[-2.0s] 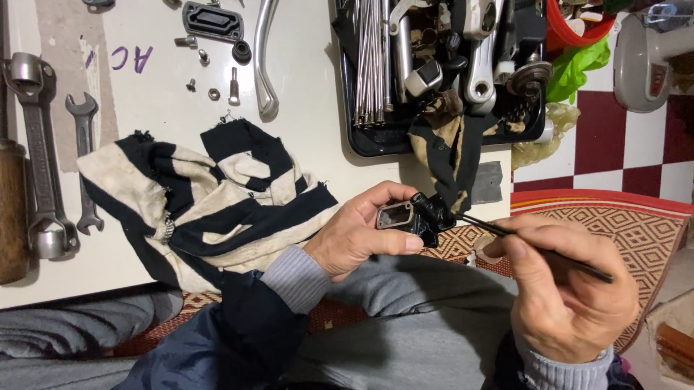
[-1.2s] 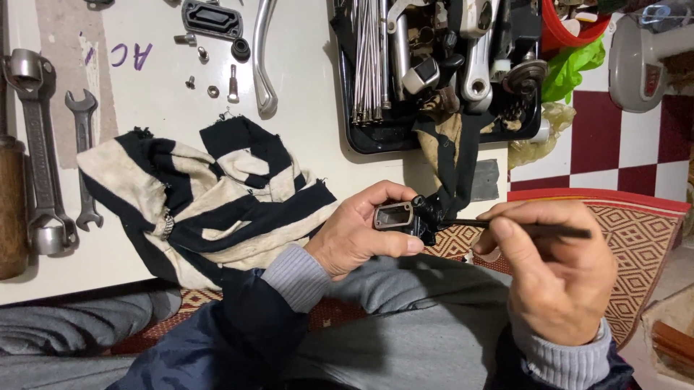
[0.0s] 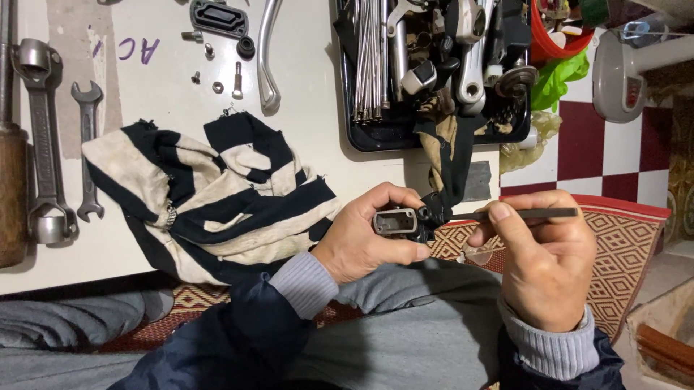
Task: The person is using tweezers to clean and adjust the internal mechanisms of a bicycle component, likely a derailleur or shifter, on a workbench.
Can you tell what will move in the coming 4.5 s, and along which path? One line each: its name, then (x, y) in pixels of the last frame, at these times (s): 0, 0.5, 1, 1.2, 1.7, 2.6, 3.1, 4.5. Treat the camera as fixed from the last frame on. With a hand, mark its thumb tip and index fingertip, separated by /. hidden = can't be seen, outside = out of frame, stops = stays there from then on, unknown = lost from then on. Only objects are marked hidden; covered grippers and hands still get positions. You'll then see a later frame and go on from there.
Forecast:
black brake master cylinder housing: (411, 220) (420, 230) (401, 209) (408, 216) (419, 223) (415, 212) (381, 199) (380, 233)
curved dark metal tweezers: (512, 214) (506, 216) (495, 234) (505, 218) (501, 212) (490, 205) (508, 198) (510, 202)
left hand: (419, 257)/(417, 214) (419, 253)/(425, 222) (407, 234)/(411, 199) (414, 251)/(416, 210) (417, 244)/(423, 214) (402, 236)/(412, 209) (370, 196)/(385, 178) (365, 242)/(395, 210)
right hand: (498, 211)/(511, 208) (498, 212)/(504, 207) (476, 239)/(493, 227) (491, 217)/(504, 210) (492, 212)/(502, 204) (501, 199)/(498, 196) (526, 192)/(521, 193) (525, 198)/(521, 197)

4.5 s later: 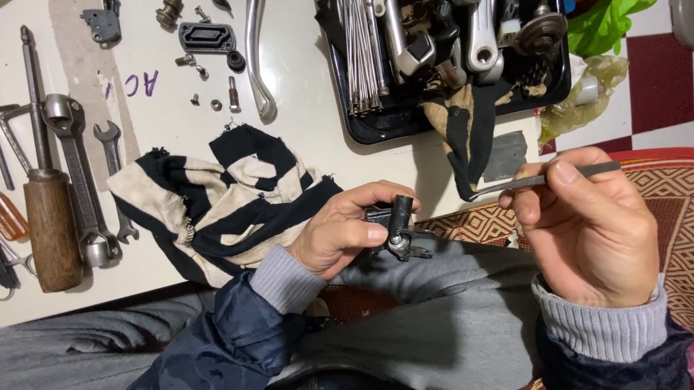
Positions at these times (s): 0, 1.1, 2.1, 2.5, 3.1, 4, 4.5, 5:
black brake master cylinder housing: (395, 226) (392, 214) (395, 223) (400, 213) (396, 213) (388, 216) (397, 215) (390, 226)
curved dark metal tweezers: (545, 179) (536, 182) (503, 195) (491, 216) (504, 209) (478, 228) (493, 222) (482, 223)
left hand: (377, 238)/(410, 199) (378, 205)/(410, 190) (384, 191)/(406, 203) (400, 192)/(411, 193) (400, 196)/(409, 184) (391, 184)/(400, 199) (404, 195)/(412, 190) (397, 180)/(406, 205)
right hand: (565, 173)/(559, 172) (555, 179)/(556, 171) (499, 202)/(511, 188) (466, 230)/(482, 212) (488, 223)/(511, 204) (455, 242)/(467, 228) (473, 224)/(494, 213) (469, 235)/(484, 218)

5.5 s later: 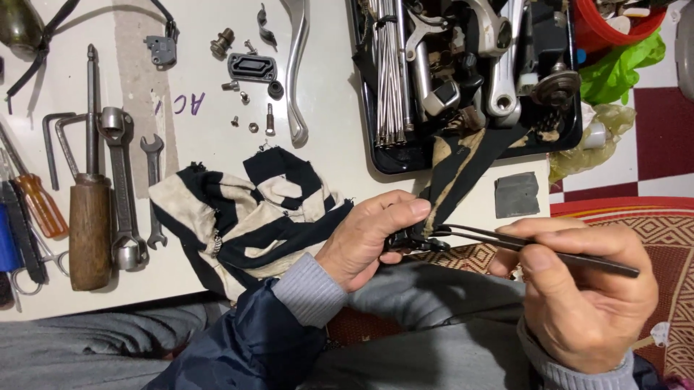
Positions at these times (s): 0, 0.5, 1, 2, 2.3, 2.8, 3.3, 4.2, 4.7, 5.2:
black brake master cylinder housing: (412, 235) (421, 232) (421, 232) (428, 225) (428, 223) (428, 236) (425, 212) (415, 210) (403, 218) (386, 237)
curved dark metal tweezers: (535, 248) (524, 244) (521, 246) (525, 241) (534, 234) (525, 237) (518, 250) (540, 215) (550, 223) (541, 228)
left hand: (419, 207)/(422, 217) (429, 213)/(430, 211) (430, 213)/(431, 207) (431, 222)/(431, 210) (442, 242)/(431, 213) (426, 204)/(444, 217) (432, 214)/(432, 201) (405, 201)/(415, 183) (386, 208)/(404, 185) (369, 222)/(399, 207)
right hand: (536, 256)/(557, 240) (510, 253)/(529, 237) (508, 255)/(527, 239) (501, 240)/(520, 238) (513, 232)/(536, 233) (528, 241)/(543, 229) (494, 250)/(518, 248) (559, 210)/(553, 206) (562, 230)/(576, 210) (559, 233)/(564, 217)

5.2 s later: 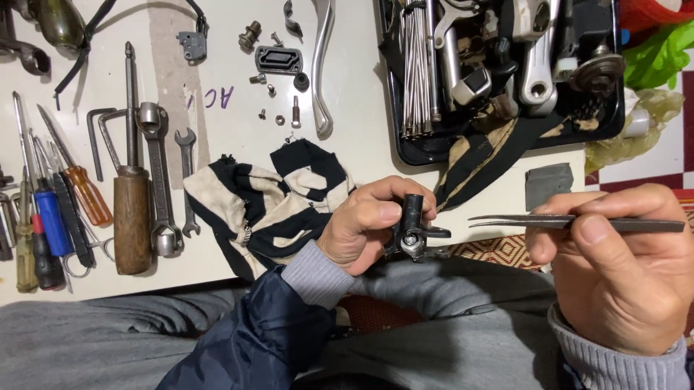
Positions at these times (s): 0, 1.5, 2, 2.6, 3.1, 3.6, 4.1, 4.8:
black brake master cylinder housing: (410, 230) (282, 229) (233, 249) (248, 244) (249, 242) (239, 253) (245, 255) (231, 252)
curved dark metal tweezers: (575, 222) (551, 226) (539, 226) (544, 222) (544, 172) (595, 168) (539, 168) (425, 227)
dirty black and tan rag: (485, 152) (485, 152) (485, 152) (499, 150) (489, 144) (502, 150) (480, 147) (488, 174)
left hand: (393, 214)/(423, 200) (258, 201)/(279, 206) (194, 224)/(234, 207) (213, 218)/(243, 213) (214, 213)/(250, 210) (211, 226)/(250, 230) (217, 229)/(253, 233) (216, 249)/(231, 219)
right hand: (595, 227)/(601, 211) (515, 232)/(520, 219) (510, 223)/(514, 215) (512, 218)/(516, 210) (521, 161)/(525, 153) (594, 163)/(616, 153) (514, 164)/(519, 152) (424, 237)/(429, 216)

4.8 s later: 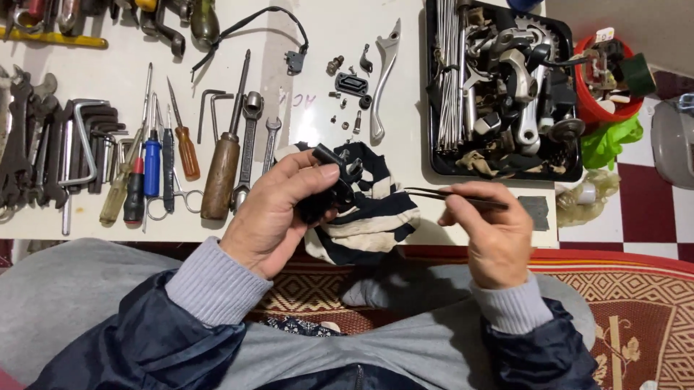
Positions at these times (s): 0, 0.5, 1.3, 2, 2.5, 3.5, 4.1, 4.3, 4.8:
black brake master cylinder housing: (331, 184) (337, 188) (356, 225) (339, 199) (336, 193) (326, 189) (329, 202) (323, 201) (323, 199)
curved dark metal tweezers: (455, 197) (432, 173) (412, 171) (402, 157) (404, 159) (410, 162) (394, 181) stops
left hand: (328, 175)/(331, 164) (340, 207)/(341, 174) (358, 242)/(372, 209) (349, 209)/(342, 187) (345, 205)/(337, 181) (333, 184)/(327, 175) (338, 183)/(337, 178) (335, 187)/(332, 178) (337, 192)/(329, 179)
right hand: (454, 204)/(459, 189) (428, 175)/(433, 169) (415, 173)/(419, 163) (391, 154)/(394, 149) (394, 156)/(396, 149) (417, 156)/(424, 149) (402, 174)/(407, 167) (401, 180)/(406, 171) (395, 183)/(401, 176)

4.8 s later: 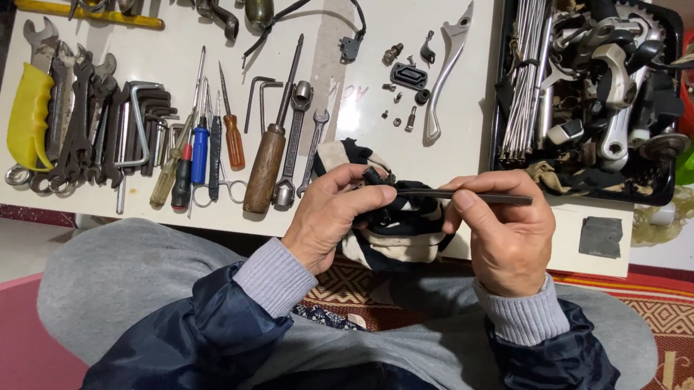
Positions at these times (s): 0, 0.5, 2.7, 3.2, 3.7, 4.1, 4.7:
black brake master cylinder housing: (376, 202) (381, 197) hidden (376, 185) (386, 197) (372, 199) (373, 184)
curved dark metal tweezers: (462, 196) (467, 188) hidden hidden (499, 175) (472, 191) (484, 190)
left hand: (394, 197)/(385, 179) (406, 212)/(386, 169) unknown

